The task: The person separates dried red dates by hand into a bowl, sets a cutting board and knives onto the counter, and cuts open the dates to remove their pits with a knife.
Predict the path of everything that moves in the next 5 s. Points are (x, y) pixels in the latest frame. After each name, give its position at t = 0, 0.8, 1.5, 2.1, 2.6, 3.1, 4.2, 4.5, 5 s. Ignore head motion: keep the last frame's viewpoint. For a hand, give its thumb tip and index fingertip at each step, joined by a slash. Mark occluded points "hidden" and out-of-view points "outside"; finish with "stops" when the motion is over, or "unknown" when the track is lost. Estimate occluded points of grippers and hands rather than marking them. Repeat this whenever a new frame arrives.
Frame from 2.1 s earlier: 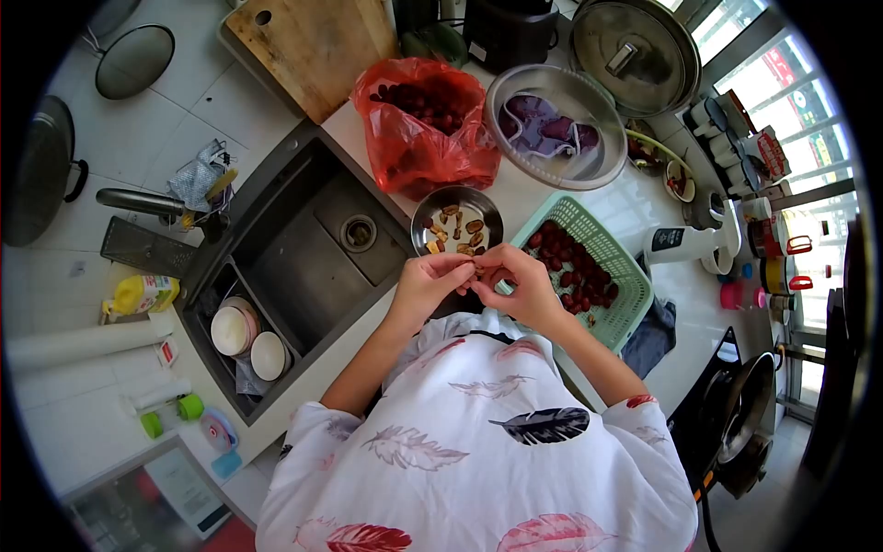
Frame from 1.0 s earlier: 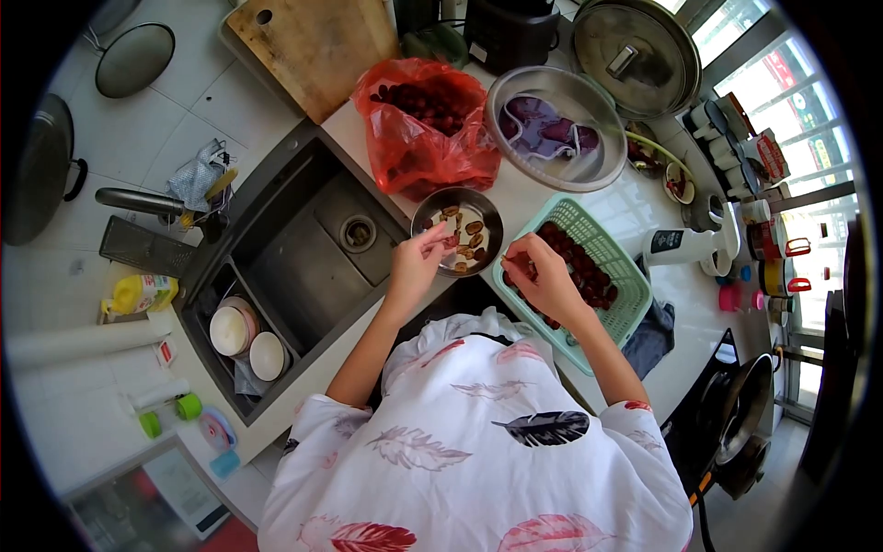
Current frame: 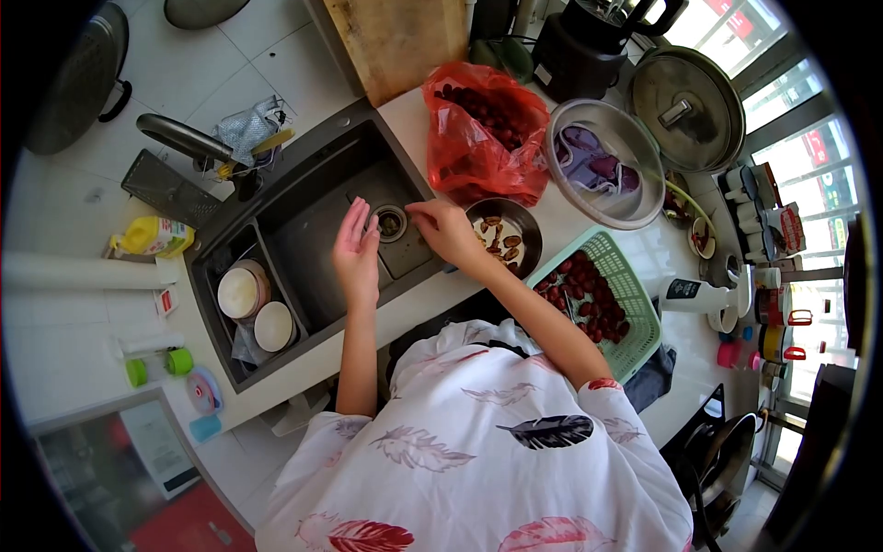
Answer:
small metal knife: (568, 305) (568, 305) (568, 305) (568, 305) (568, 305) (568, 305) (568, 305) (568, 305) (586, 315)
split red date: hidden hidden (514, 248) (529, 249) (516, 245) (492, 222) hidden hidden hidden
left hand: (374, 231)/(359, 202) (497, 265)/(509, 247) (509, 251)/(518, 233) (521, 248)/(523, 230) (507, 240)/(506, 223) (485, 215)/(494, 206) (557, 294)/(566, 284) (564, 295)/(574, 289) (576, 302)/(588, 292)
right hand: (417, 220)/(411, 205) (567, 296)/(577, 282) (567, 290)/(580, 286) (543, 251)/(539, 243) (526, 247)/(520, 245) (585, 263)/(586, 258) (580, 309)/(590, 290) (581, 323)/(587, 307) (570, 331)/(577, 324)

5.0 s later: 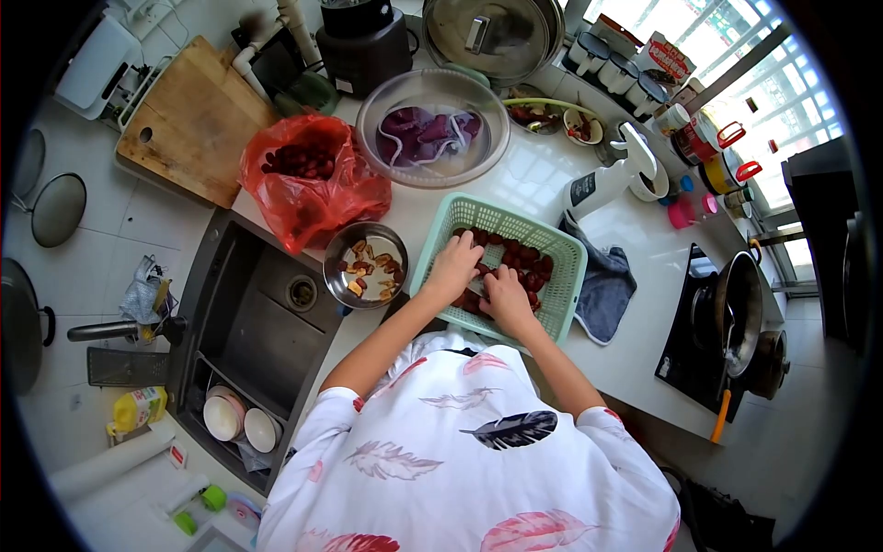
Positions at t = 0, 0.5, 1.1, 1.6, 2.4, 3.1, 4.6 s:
green plastic basket of dates: (502, 269) (502, 269) (502, 269) (502, 269) (573, 303) (640, 271) (640, 271)
wooden cutting board: (196, 124) (196, 124) (196, 124) (196, 124) (196, 124) (196, 124) (219, 123)
small metal knife: (497, 292) (497, 283) (525, 254) (495, 277) (665, 306) stops
dried red date: hidden hidden (497, 251) (457, 252) (542, 309) (404, 254) (159, 177)
left hand: (474, 270)/(479, 254) (481, 250)/(478, 243) (494, 260)/(501, 251) (463, 259)/(458, 245) (543, 319)/(543, 307) (403, 261)/(408, 247) (155, 160)/(156, 162)
right hand: (488, 298)/(490, 288) (503, 289)/(505, 284) (504, 264)/(503, 248) (487, 285)/(506, 253) (624, 324)/(634, 325) (508, 181)/(506, 161) (311, 95)/(323, 94)

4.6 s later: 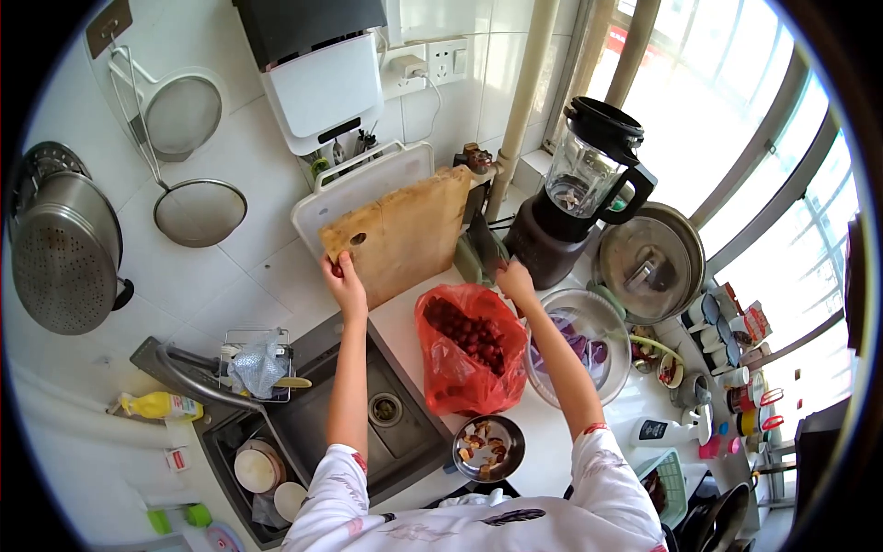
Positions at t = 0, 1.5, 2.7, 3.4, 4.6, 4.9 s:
wooden cutting board: (400, 236) (655, 488) (596, 510) (587, 472) stops
cleaver with wooden handle: (486, 246) outside (632, 545) outside (602, 483) (595, 482)
dried red date: (337, 269) (656, 511) hidden hidden (578, 482) (579, 480)
left hand: (343, 252)/(336, 247) (677, 506)/(672, 483) outside (590, 533)/(604, 529) (572, 483)/(575, 472) (574, 482)/(574, 475)
right hand: (498, 271)/(505, 272) outside outside outside (589, 523)/(593, 525) (584, 522)/(589, 524)

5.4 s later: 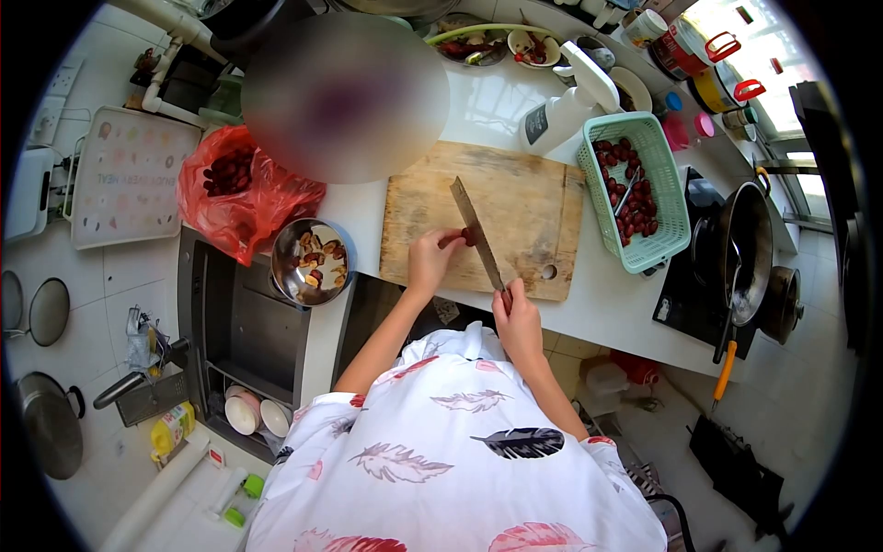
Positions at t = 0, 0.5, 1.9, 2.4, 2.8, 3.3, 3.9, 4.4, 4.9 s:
cleaver with wooden handle: (477, 232) (477, 232) (479, 223) (474, 218) (471, 220) (486, 215) (484, 217) (491, 213) (493, 219)
dried red date: (469, 236) (470, 235) (470, 235) (465, 228) (465, 229) (472, 222) (460, 218) (461, 212) (460, 219)
left hand: (459, 240)/(455, 233) (461, 239)/(458, 233) (463, 240)/(458, 236) (462, 234)/(456, 232) (459, 232)/(453, 228) (455, 224)/(452, 213) (460, 229)/(469, 218) (465, 229)/(471, 216) (456, 229)/(464, 213)
right hand: (497, 295)/(509, 297) (494, 296)/(506, 298) (497, 282)/(503, 284) (489, 275)/(493, 276) (484, 282)/(490, 281) (495, 272)/(499, 275) (496, 291)/(500, 295) (497, 295)/(499, 296) (495, 305)/(494, 300)

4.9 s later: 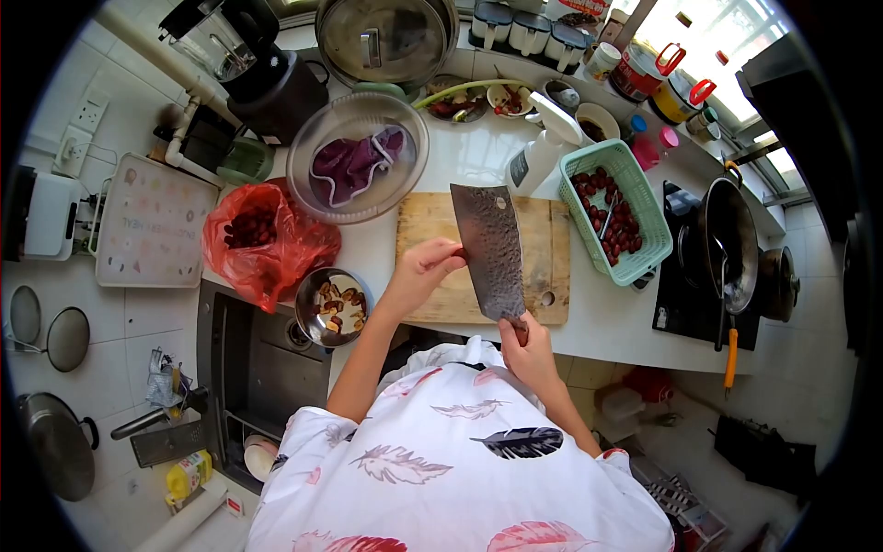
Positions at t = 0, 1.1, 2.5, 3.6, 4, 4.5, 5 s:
cleaver with wooden handle: (490, 251) (497, 267) (522, 253) (516, 267) (589, 253) (505, 258) (503, 258)
dried red date: (462, 253) (455, 266) (470, 234) (464, 255) (423, 237) (473, 319) (491, 334)
left hand: (460, 262)/(465, 248) (455, 273)/(462, 261) (472, 243)/(487, 223) (469, 274)/(469, 238) (437, 251)/(429, 221) (467, 335)/(478, 302) (483, 355)/(489, 316)
right hand: (500, 324)/(499, 321) (500, 344)/(500, 335) (508, 333)/(508, 329) (508, 351)/(505, 346) (544, 333)/(547, 336) (518, 309)/(534, 305) (508, 307)/(519, 290)

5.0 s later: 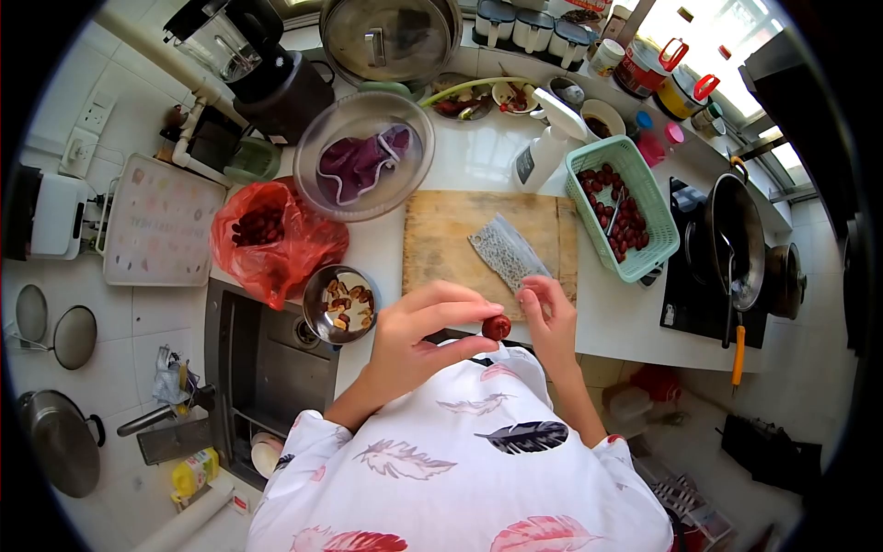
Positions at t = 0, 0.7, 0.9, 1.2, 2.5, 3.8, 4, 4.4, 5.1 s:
dried red date: (497, 327) (498, 330) (498, 331) (497, 319) hidden (469, 365) (468, 365) (439, 350) (310, 348)
left hand: (489, 348)/(494, 309) (484, 341)/(487, 317) (488, 344)/(483, 323) (488, 329)/(480, 309) (473, 377)/(472, 366) (461, 372)/(464, 357) (461, 370)/(460, 358) (426, 355)/(430, 342) (303, 351)/(301, 343)
right hand: (514, 302)/(525, 285) (499, 339)/(504, 318) (499, 337)/(507, 319) (498, 324)/(505, 312) (471, 364)/(462, 377) (468, 368)/(459, 368) (467, 365)/(456, 366) (459, 354)/(454, 352) (348, 306)/(325, 289)

